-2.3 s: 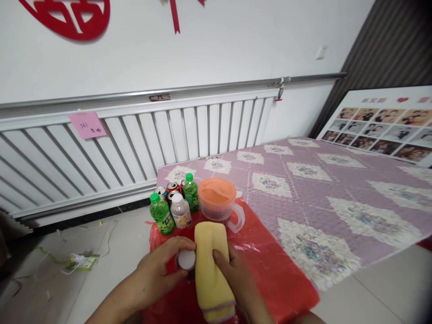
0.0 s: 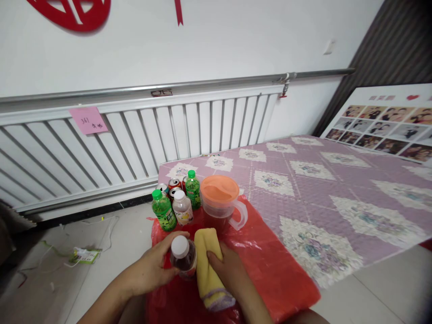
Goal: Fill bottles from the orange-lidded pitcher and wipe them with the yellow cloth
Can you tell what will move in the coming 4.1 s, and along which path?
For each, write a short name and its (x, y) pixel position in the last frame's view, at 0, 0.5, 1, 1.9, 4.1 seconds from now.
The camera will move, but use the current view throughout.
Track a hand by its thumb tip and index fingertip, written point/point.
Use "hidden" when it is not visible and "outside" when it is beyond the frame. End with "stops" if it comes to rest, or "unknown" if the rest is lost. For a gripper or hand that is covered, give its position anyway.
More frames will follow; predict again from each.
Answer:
white-capped bottle of dark drink: (184, 256) (185, 257) (186, 259) (186, 256) (190, 267)
yellow cloth: (211, 268) (205, 273) (213, 265) (215, 269) (216, 260)
right hand: (210, 251)/(207, 246) (208, 257)/(203, 240) (214, 244)/(211, 236) (216, 252)/(211, 238) (215, 242)/(211, 238)

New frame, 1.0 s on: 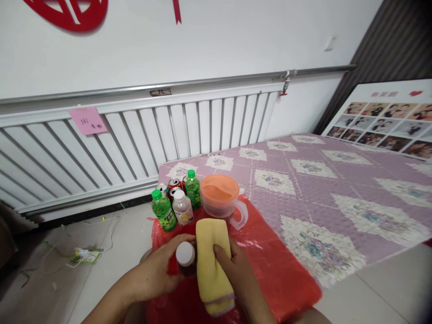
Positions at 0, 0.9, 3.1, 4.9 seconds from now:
white-capped bottle of dark drink: (186, 259) (186, 257) (190, 267) (179, 249)
yellow cloth: (214, 265) (216, 269) (216, 260) (205, 269)
left hand: (180, 277)/(195, 237) (187, 273)/(191, 236) (183, 283)/(194, 236) (181, 260)/(183, 231)
right hand: (215, 244)/(211, 236) (217, 252)/(211, 238) (216, 242)/(212, 238) (207, 253)/(203, 243)

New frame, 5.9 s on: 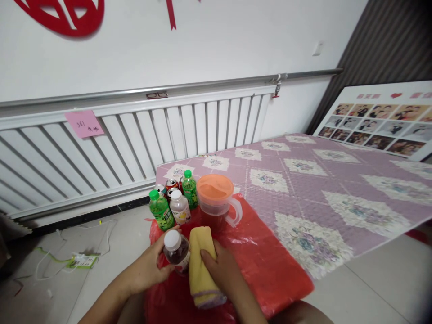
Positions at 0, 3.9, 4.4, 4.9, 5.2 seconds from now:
yellow cloth: (204, 267) (193, 275) (209, 262) (179, 248) (187, 238)
right hand: (204, 250)/(202, 245) (198, 273)/(188, 253) (215, 253)/(210, 235) (177, 236)/(177, 228) (183, 224)/(183, 220)

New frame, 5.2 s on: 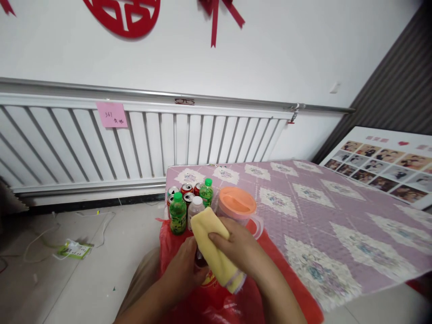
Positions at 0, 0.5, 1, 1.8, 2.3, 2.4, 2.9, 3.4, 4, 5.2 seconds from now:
white-capped bottle of dark drink: (200, 257) (202, 253) (200, 254) (199, 250) (198, 251) (198, 252) (196, 251) (194, 250) (196, 252) (198, 254)
yellow cloth: (215, 248) (222, 272) (221, 280) (217, 282) (218, 282) (217, 282) (215, 283) (212, 283) (216, 283) (217, 281)
left hand: (207, 269)/(208, 242) (206, 269)/(206, 239) (198, 276)/(213, 236) (201, 268)/(203, 233) (202, 268)/(199, 237) (200, 270)/(201, 234) (200, 267)/(200, 233) (195, 265)/(195, 236) stops
right hand: (213, 234)/(211, 230) (226, 251)/(220, 248) (227, 262)/(224, 257) (222, 264)/(220, 259) (223, 262)/(220, 257) (223, 263)/(219, 258) (221, 265)/(218, 258) (217, 267)/(217, 255) (217, 268)/(220, 258) (222, 265)/(221, 257)

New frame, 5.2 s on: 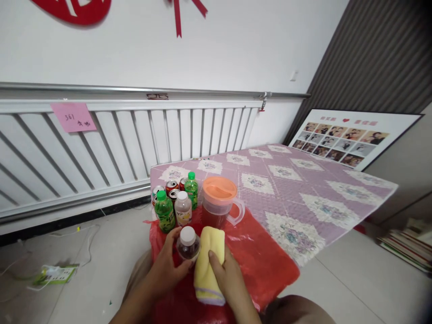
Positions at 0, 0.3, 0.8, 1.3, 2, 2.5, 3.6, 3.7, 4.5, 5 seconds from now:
left hand: (189, 258)/(183, 229) (184, 258)/(190, 227) (190, 254)/(183, 231) (188, 255)/(184, 228) (185, 265)/(183, 228) (188, 259)/(186, 226) (185, 259)/(184, 223) (183, 259)/(183, 225) (180, 257)/(181, 232) (183, 259)/(194, 228)
right hand: (212, 249)/(212, 242) (213, 253)/(217, 240) (208, 256)/(208, 245) (210, 252)/(212, 237) (212, 251)/(218, 236) (208, 257)/(208, 243) (209, 253)/(215, 237) (206, 258)/(209, 242) (208, 250)/(209, 238) (209, 257)/(211, 242)

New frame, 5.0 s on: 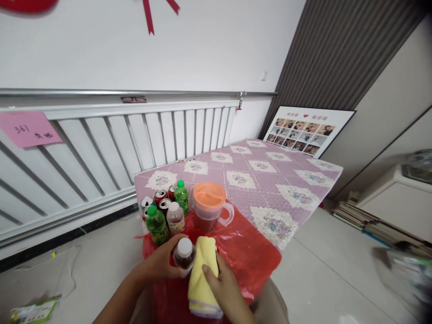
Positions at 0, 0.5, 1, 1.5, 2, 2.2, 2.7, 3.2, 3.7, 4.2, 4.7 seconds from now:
yellow cloth: (204, 276) (204, 277) (204, 264) (201, 274) (201, 272) (199, 276) (200, 281) (213, 269) (208, 273) (203, 265) (205, 273)
left hand: (181, 273)/(189, 238) (185, 269)/(183, 238) (183, 267)/(179, 241) (180, 266)/(182, 229) (186, 261)/(184, 236) (188, 259)/(183, 237) (191, 260)/(183, 238) (187, 263)/(183, 236) (184, 266)/(183, 234) (185, 257)/(188, 237) (181, 269)/(184, 236)
right hand: (206, 264)/(206, 248) (204, 263)/(201, 252) (205, 255)/(205, 238) (202, 267)/(205, 248) (203, 263)/(204, 245) (201, 273)/(203, 251) (207, 284)/(200, 261) (214, 256)/(210, 244) (209, 261)/(205, 247) (207, 254)/(204, 242) (206, 261)/(204, 248)

